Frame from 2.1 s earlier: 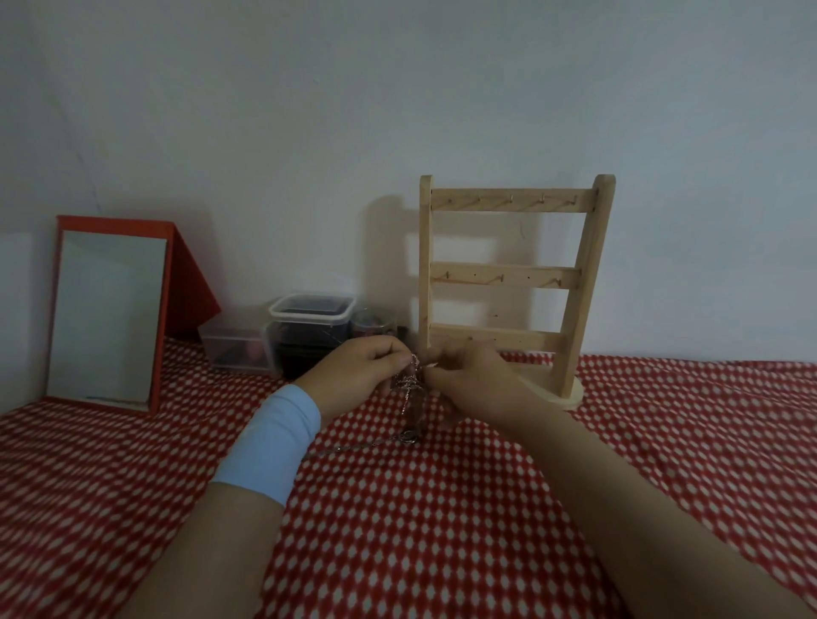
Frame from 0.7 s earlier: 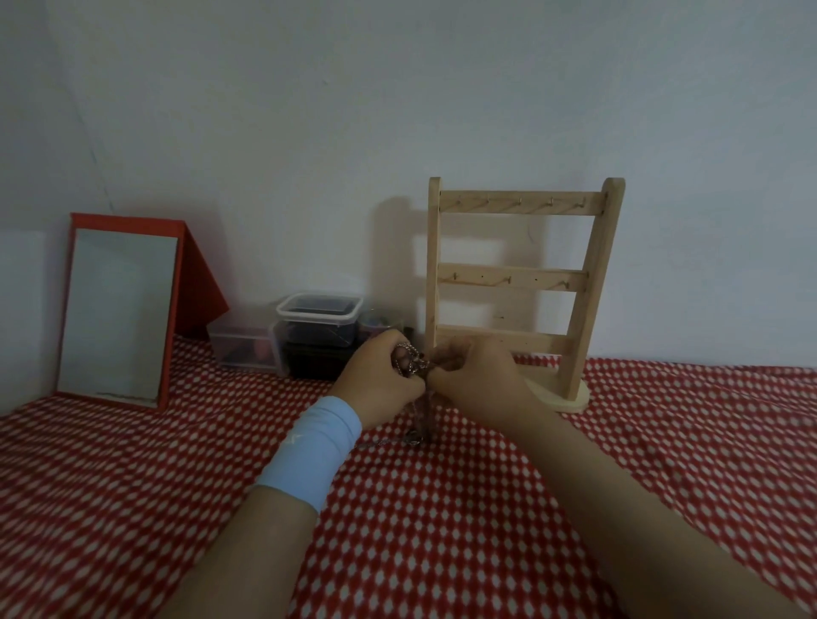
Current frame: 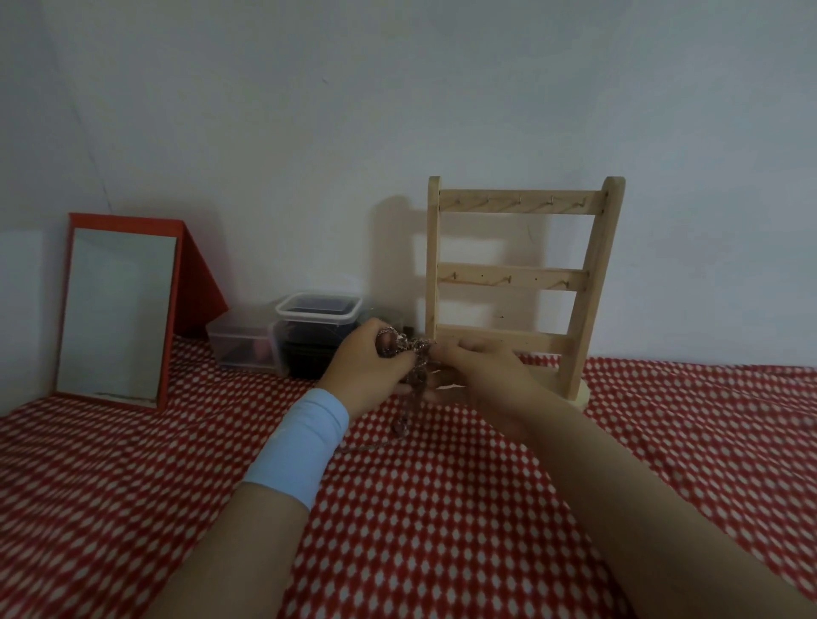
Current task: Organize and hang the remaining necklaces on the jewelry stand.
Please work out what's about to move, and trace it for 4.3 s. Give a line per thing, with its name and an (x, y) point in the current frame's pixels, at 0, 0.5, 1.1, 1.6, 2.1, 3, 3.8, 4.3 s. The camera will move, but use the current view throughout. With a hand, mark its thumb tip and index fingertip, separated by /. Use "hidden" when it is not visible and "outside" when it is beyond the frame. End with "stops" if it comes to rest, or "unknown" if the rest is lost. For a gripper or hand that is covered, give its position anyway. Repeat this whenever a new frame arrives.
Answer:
tangled bunch of silver chain necklaces: (412, 370) (418, 378) (422, 385) (429, 389) (426, 390) (425, 389) (440, 372) (411, 417)
left hand: (414, 355)/(405, 347) (412, 374)/(414, 350) (418, 379)/(429, 357) (423, 366)/(422, 352) (423, 366)/(432, 352) (419, 362)/(423, 356) (429, 392)/(433, 406) (427, 388)/(436, 428)
right hand: (432, 353)/(422, 365) (431, 370)/(428, 377) (436, 362)/(420, 380) (435, 371)/(425, 406) (437, 350)/(426, 353) (459, 396)/(449, 391) (480, 305)/(468, 308) (472, 418)/(461, 417)

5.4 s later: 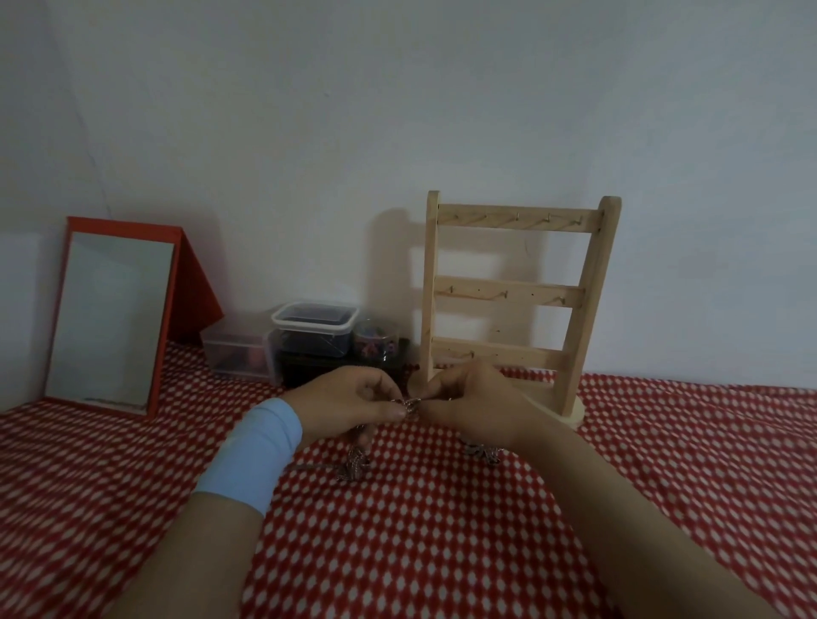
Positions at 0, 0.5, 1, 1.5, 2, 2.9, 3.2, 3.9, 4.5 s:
tangled bunch of silver chain necklaces: (406, 415) (413, 398) (413, 408) (407, 404) (396, 433) (368, 425) (390, 438) (433, 422) (433, 418)
left hand: (408, 412)/(406, 408) (413, 387)/(418, 383) (411, 384)/(425, 392) (406, 369)/(424, 391) (412, 412)/(401, 414) (300, 410)/(304, 414) (382, 402)/(404, 394) (434, 406)/(439, 412) (419, 392)/(424, 388)
right hand: (419, 406)/(411, 411) (425, 387)/(431, 397) (428, 391)/(428, 400) (432, 388)/(434, 408) (439, 414)/(436, 423) (448, 437)/(427, 421) (457, 437)/(429, 408) (446, 412)/(438, 409) (427, 385)/(420, 401)

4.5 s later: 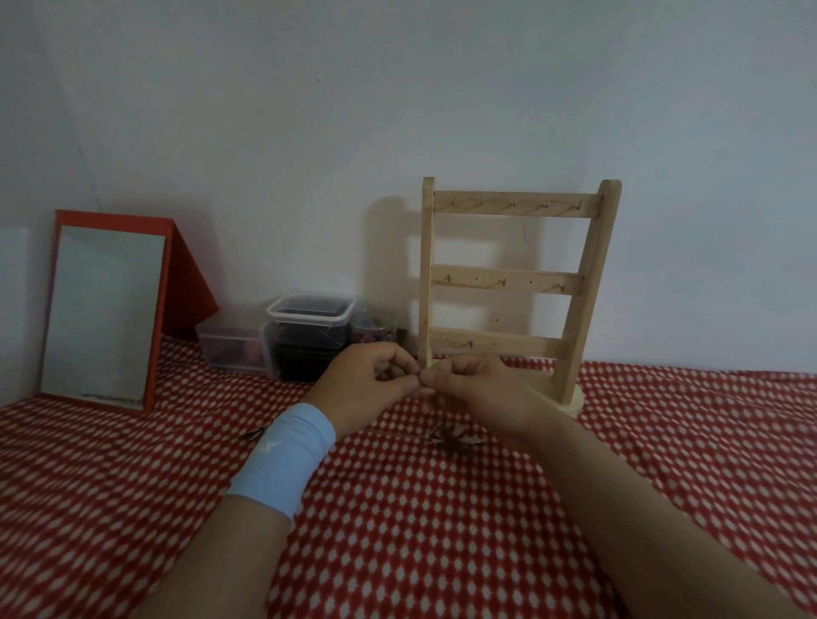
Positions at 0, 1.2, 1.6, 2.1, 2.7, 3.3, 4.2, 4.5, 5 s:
tangled bunch of silver chain necklaces: (431, 408) (406, 418) (406, 416) (409, 416) (414, 442) (381, 449) (380, 396) (374, 404) (370, 427)
left hand: (417, 382)/(421, 378) (411, 365)/(409, 390) (411, 373)/(405, 394) (415, 368)/(406, 392) (404, 404)/(405, 433) (378, 455)/(382, 439) (380, 348)/(392, 385) (386, 360)/(389, 393) (391, 411)/(387, 421)
right hand: (425, 375)/(418, 391) (418, 376)/(408, 364) (418, 379)/(410, 365) (426, 370)/(417, 360) (418, 425)/(427, 442) (406, 434)/(407, 434) (406, 403)/(412, 429) (416, 396)/(413, 420) (432, 380)/(440, 387)

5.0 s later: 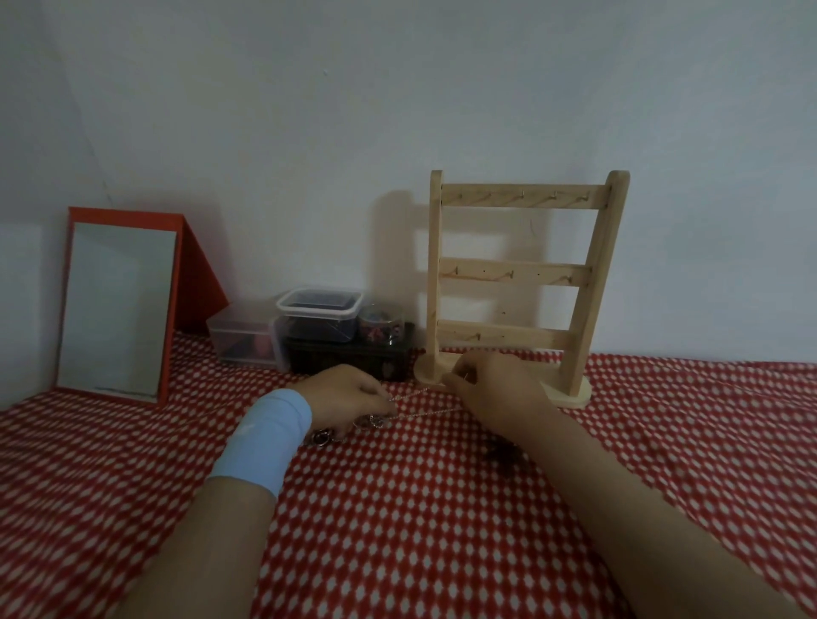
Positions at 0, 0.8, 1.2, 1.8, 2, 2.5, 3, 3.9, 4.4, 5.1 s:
tangled bunch of silver chain necklaces: (380, 419) (391, 394) (391, 405) (417, 395) (418, 398) (412, 401) (413, 395) (421, 391) (428, 396) (430, 394)
left hand: (400, 402)/(397, 412) (403, 363)/(406, 366) (402, 385)/(380, 365) (413, 373)/(422, 380) (419, 389)/(417, 381) (418, 370)/(418, 395) (420, 393)/(421, 377) (416, 377)/(424, 389) (422, 383)/(430, 363) (417, 376)/(421, 376)
right hand: (441, 372)/(448, 379) (406, 391)/(399, 376) (402, 405)/(404, 401) (432, 360)/(432, 391) (437, 370)/(445, 395) (418, 375)/(415, 388) (429, 367)/(422, 382) (432, 356)/(442, 394) (435, 345)/(426, 375) (439, 364)/(421, 376)

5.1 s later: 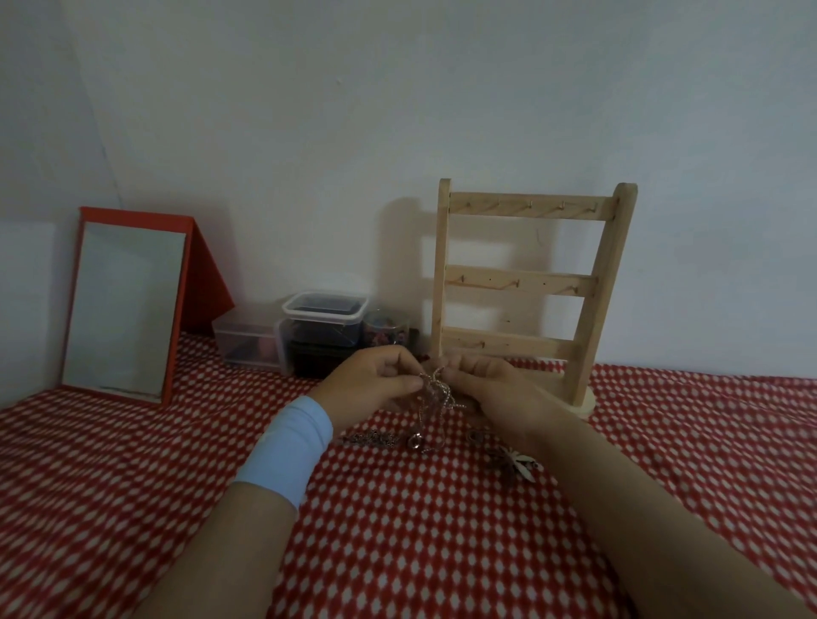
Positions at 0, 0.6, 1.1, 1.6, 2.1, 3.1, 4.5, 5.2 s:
tangled bunch of silver chain necklaces: (434, 401) (436, 408) (438, 408) (429, 398) (423, 389) (433, 388) (379, 421) (401, 424)
left hand: (421, 382)/(425, 383) (370, 329)/(375, 345) (451, 394)/(438, 397) (426, 370)/(439, 387) (427, 354)/(435, 371) (410, 355)/(415, 358) (375, 395)/(372, 412) (424, 381)/(427, 394)
right hand: (443, 371)/(425, 383) (449, 394)/(445, 395) (438, 360)/(456, 384) (441, 373)/(442, 361) (436, 367)/(432, 386) (441, 371)/(442, 376) (451, 354)/(447, 380) (428, 403)/(407, 376)

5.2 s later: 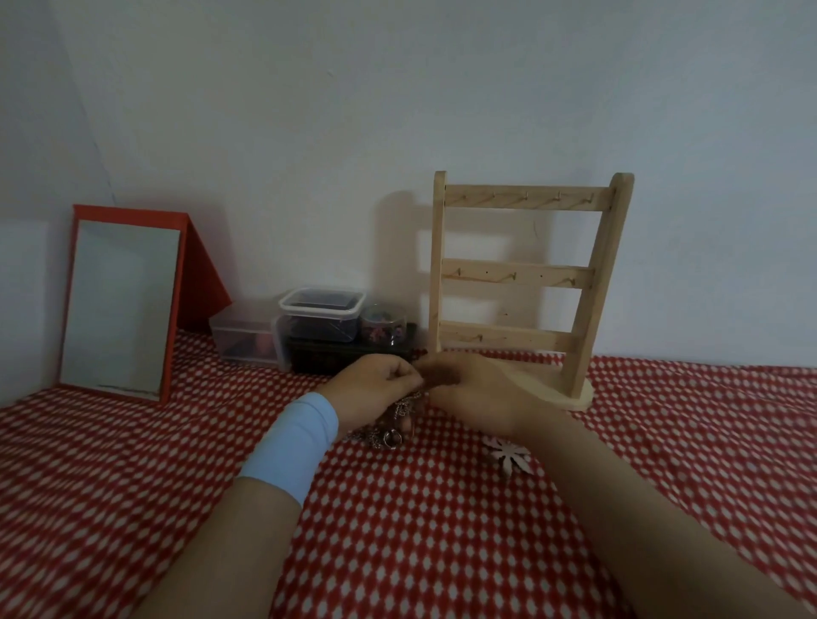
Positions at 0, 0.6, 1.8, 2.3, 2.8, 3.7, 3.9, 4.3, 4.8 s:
tangled bunch of silver chain necklaces: (400, 419) (420, 413) (423, 387) (429, 386) (429, 401) (411, 411) (414, 407) (409, 400) (414, 393)
left hand: (422, 375)/(425, 388) (420, 396)/(424, 397) (413, 345)/(419, 356) (402, 343)/(395, 370) (354, 345)/(374, 364) (422, 380)/(430, 388) (421, 372)/(421, 383) (425, 363)/(429, 355) (413, 359)/(422, 376)
right hand: (426, 397)/(405, 371) (428, 386)/(427, 395) (431, 370)/(430, 389) (442, 350)/(449, 379) (442, 367)/(434, 386) (434, 385)/(411, 361) (426, 388)/(410, 355) (426, 369)/(421, 374) (433, 362)/(432, 382)

